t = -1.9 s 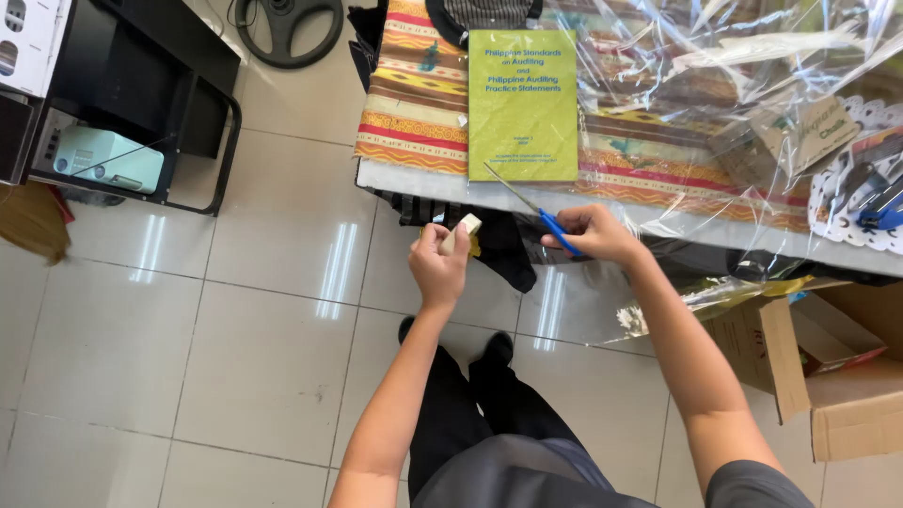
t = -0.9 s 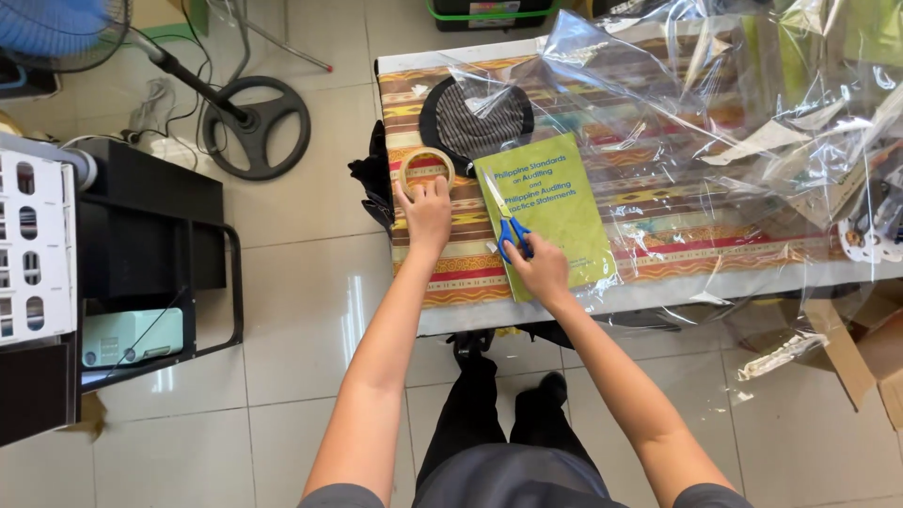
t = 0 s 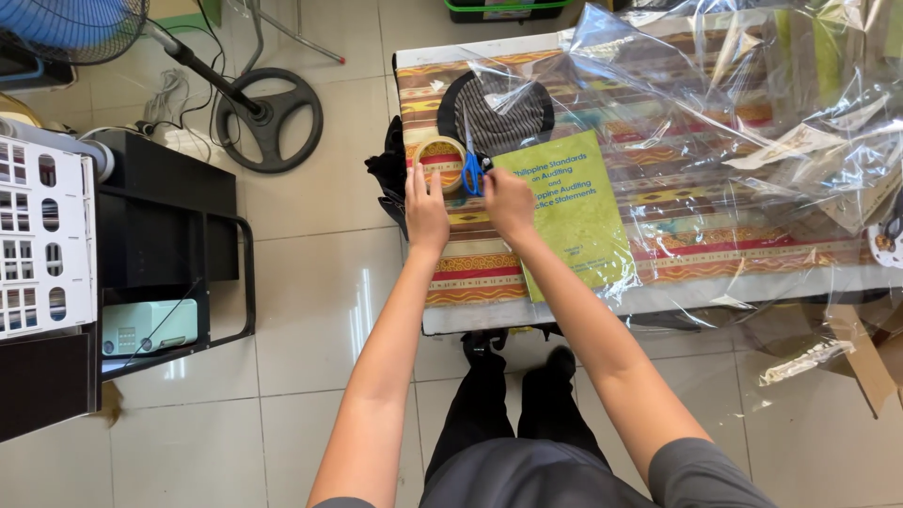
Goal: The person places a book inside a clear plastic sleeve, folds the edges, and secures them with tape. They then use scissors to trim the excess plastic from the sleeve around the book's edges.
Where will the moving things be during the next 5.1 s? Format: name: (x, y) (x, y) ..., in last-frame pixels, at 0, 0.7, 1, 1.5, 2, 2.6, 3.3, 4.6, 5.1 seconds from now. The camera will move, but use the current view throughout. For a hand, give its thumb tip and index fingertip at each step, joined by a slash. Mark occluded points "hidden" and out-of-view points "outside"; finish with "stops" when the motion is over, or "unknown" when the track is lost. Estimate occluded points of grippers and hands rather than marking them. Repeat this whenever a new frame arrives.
green book in clear plastic cover: (563, 214) (568, 220) (581, 222) (570, 237) (566, 237) (577, 240) (577, 240) (570, 235) (583, 242)
left hand: (433, 195)/(433, 171) (525, 229)/(501, 227) (534, 223)/(513, 225) (544, 265)/(527, 260) (497, 264)/(501, 265) (492, 245)/(492, 237) (469, 251)/(471, 244) (518, 216)/(485, 210) (507, 220)/(483, 219)
right hand: (486, 176)/(489, 176) (587, 212)/(639, 186) (590, 213)/(632, 182) (589, 222)/(624, 201) (593, 225)/(620, 210) (509, 250)/(506, 241) (481, 250)/(477, 241) (594, 216)/(633, 184) (599, 222)/(623, 202)

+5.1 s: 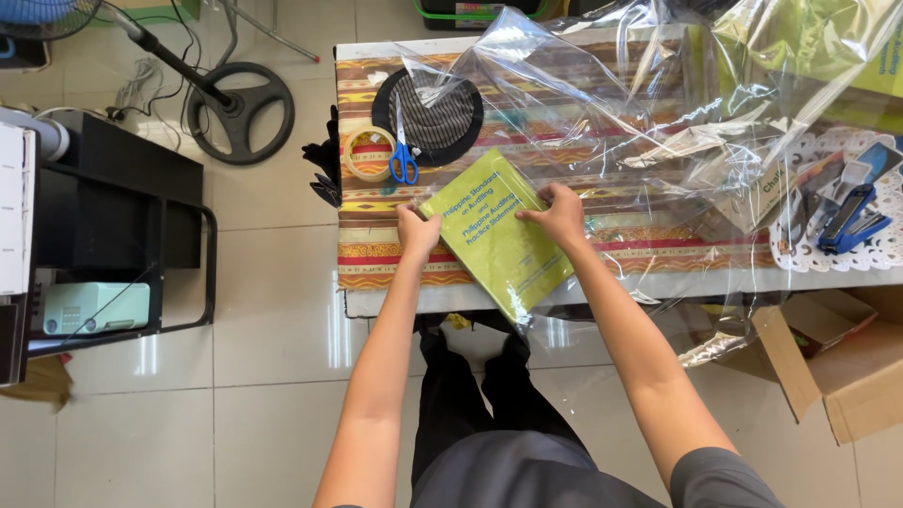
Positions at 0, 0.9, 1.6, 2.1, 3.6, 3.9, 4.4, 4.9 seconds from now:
green book in clear plastic cover: (498, 233) (504, 227) (500, 211) (491, 226) (497, 219) stops
left hand: (436, 211)/(415, 210) (445, 234)/(426, 225) (402, 242)/(429, 229) (404, 258)/(397, 252) (408, 265)/(396, 270) (423, 259)/(417, 264) (425, 246)/(427, 253) (420, 251)/(411, 250)
right hand: (518, 216)/(543, 198) (517, 189)/(521, 183) (462, 258)/(449, 240) (450, 266)/(437, 235) (468, 278)/(446, 264) (460, 276)/(440, 267) (461, 274)/(456, 259) (459, 272)/(451, 261)

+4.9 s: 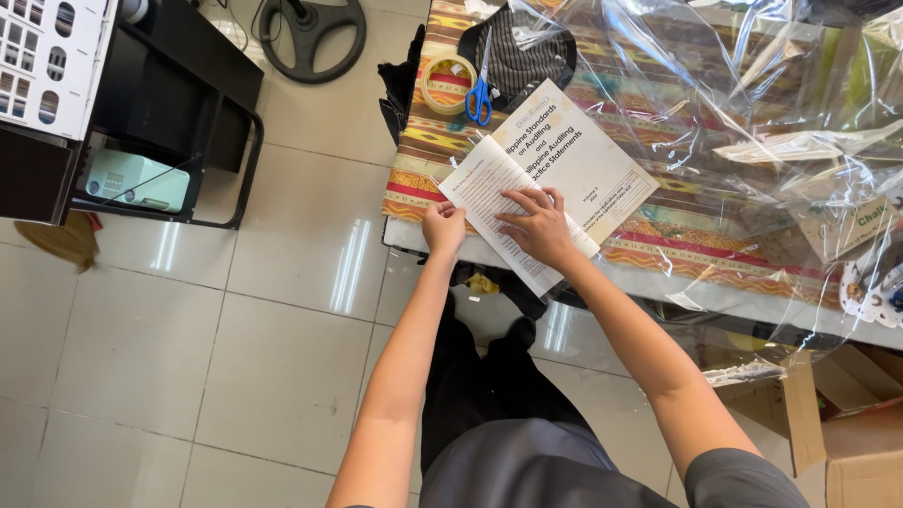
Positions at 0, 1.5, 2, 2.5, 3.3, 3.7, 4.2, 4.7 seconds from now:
green book in clear plastic cover: (550, 183) (558, 169) (564, 169) (565, 171) (564, 172) (567, 174) (558, 165) (539, 172)
left hand: (463, 205)/(453, 203) (530, 162)/(517, 162) (526, 199)/(515, 169) (533, 201)/(520, 160) (538, 210)/(523, 160) (533, 213)/(513, 170) (469, 177)/(448, 164) (442, 160)/(422, 139)
right hand: (500, 233)/(496, 219) (550, 199)/(542, 182) (599, 145)/(598, 136) (601, 137)/(604, 133) (598, 139)/(610, 138) (584, 149)/(591, 146) (508, 232)/(506, 218) (486, 243)/(483, 228)

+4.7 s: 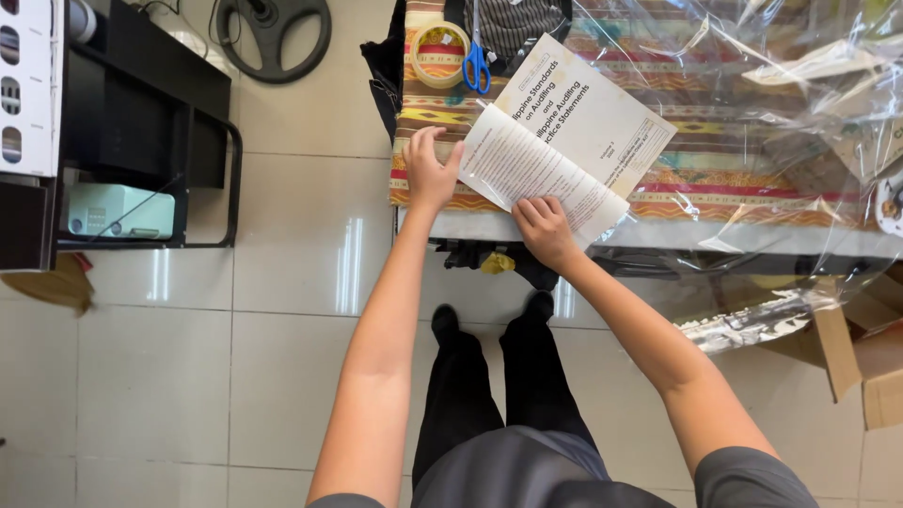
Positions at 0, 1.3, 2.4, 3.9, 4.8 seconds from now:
green book in clear plastic cover: (567, 141) (554, 137) (573, 141) (600, 135) (589, 135)
left hand: (461, 145)/(438, 126) (461, 120)/(453, 128) (482, 193)/(464, 168) (425, 247)/(419, 249) (474, 201)/(475, 196)
right hand: (522, 223)/(517, 208) (537, 223)/(536, 209) (540, 228)/(538, 217) (543, 212)/(548, 201) (557, 210)/(540, 200)

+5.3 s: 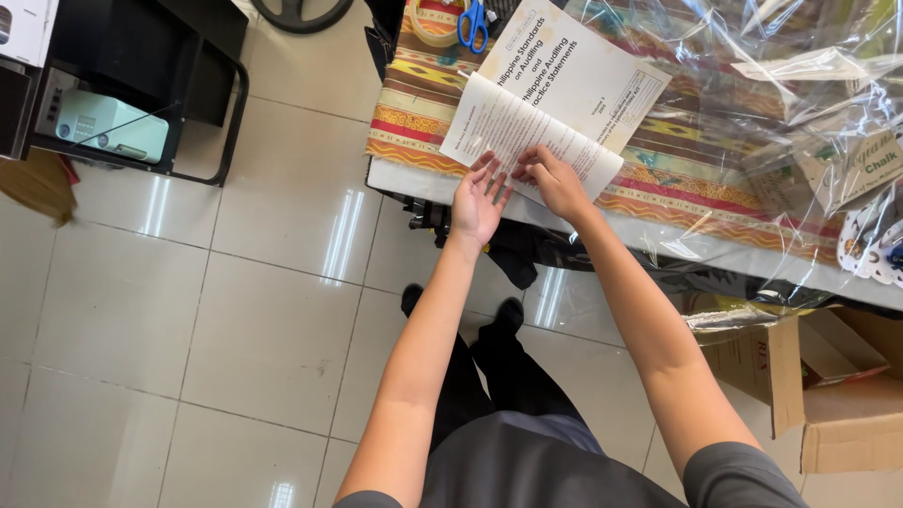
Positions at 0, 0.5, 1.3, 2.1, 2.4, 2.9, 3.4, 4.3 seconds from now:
left hand: (481, 171)/(490, 153) (491, 177)/(493, 155) (493, 171)/(501, 163) (498, 154)/(492, 161) (493, 146)/(494, 156) (493, 141)/(502, 161) (505, 157)/(503, 164) (510, 161)/(504, 163)
right hand: (532, 166)/(522, 161) (521, 161)/(513, 160) (527, 162)/(524, 166) (533, 167)/(533, 170) (540, 162)/(539, 164) (543, 161)/(543, 164) (543, 165)/(543, 167) (537, 181)/(544, 186)

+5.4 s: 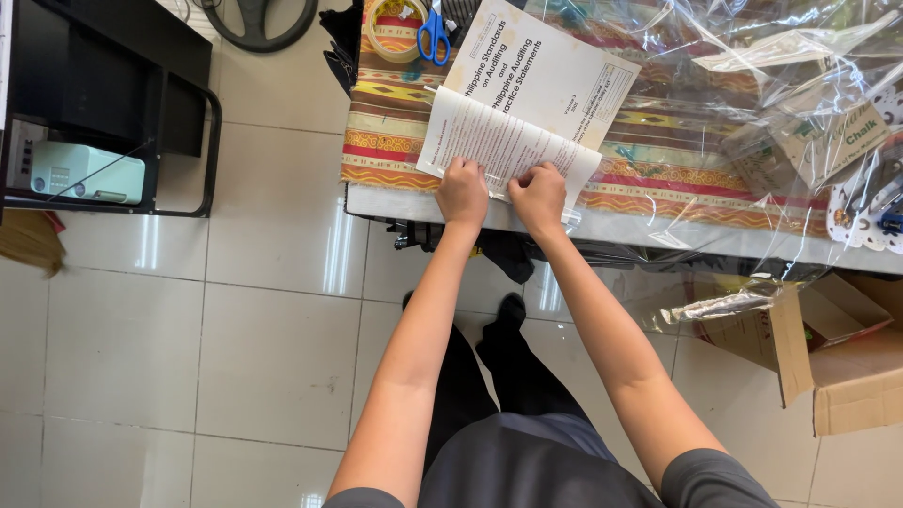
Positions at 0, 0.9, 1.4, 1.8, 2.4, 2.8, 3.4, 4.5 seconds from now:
green book in clear plastic cover: (531, 107) (520, 118) (514, 118) (520, 102) (544, 75) (534, 94) (524, 107) (431, 81)
left hand: (482, 168)/(477, 172) (466, 175)/(443, 173) (466, 174)/(436, 166) (444, 148)/(416, 158) (487, 113)/(483, 87) (531, 122)/(519, 60) (486, 125)/(422, 132) (411, 128)/(409, 91)
right hand: (513, 180)/(521, 184) (511, 190)/(532, 198) (499, 188)/(530, 201) (541, 177)/(553, 189) (602, 116)/(629, 101) (547, 99)/(558, 50) (533, 102)/(553, 49) (505, 65)/(497, 47)

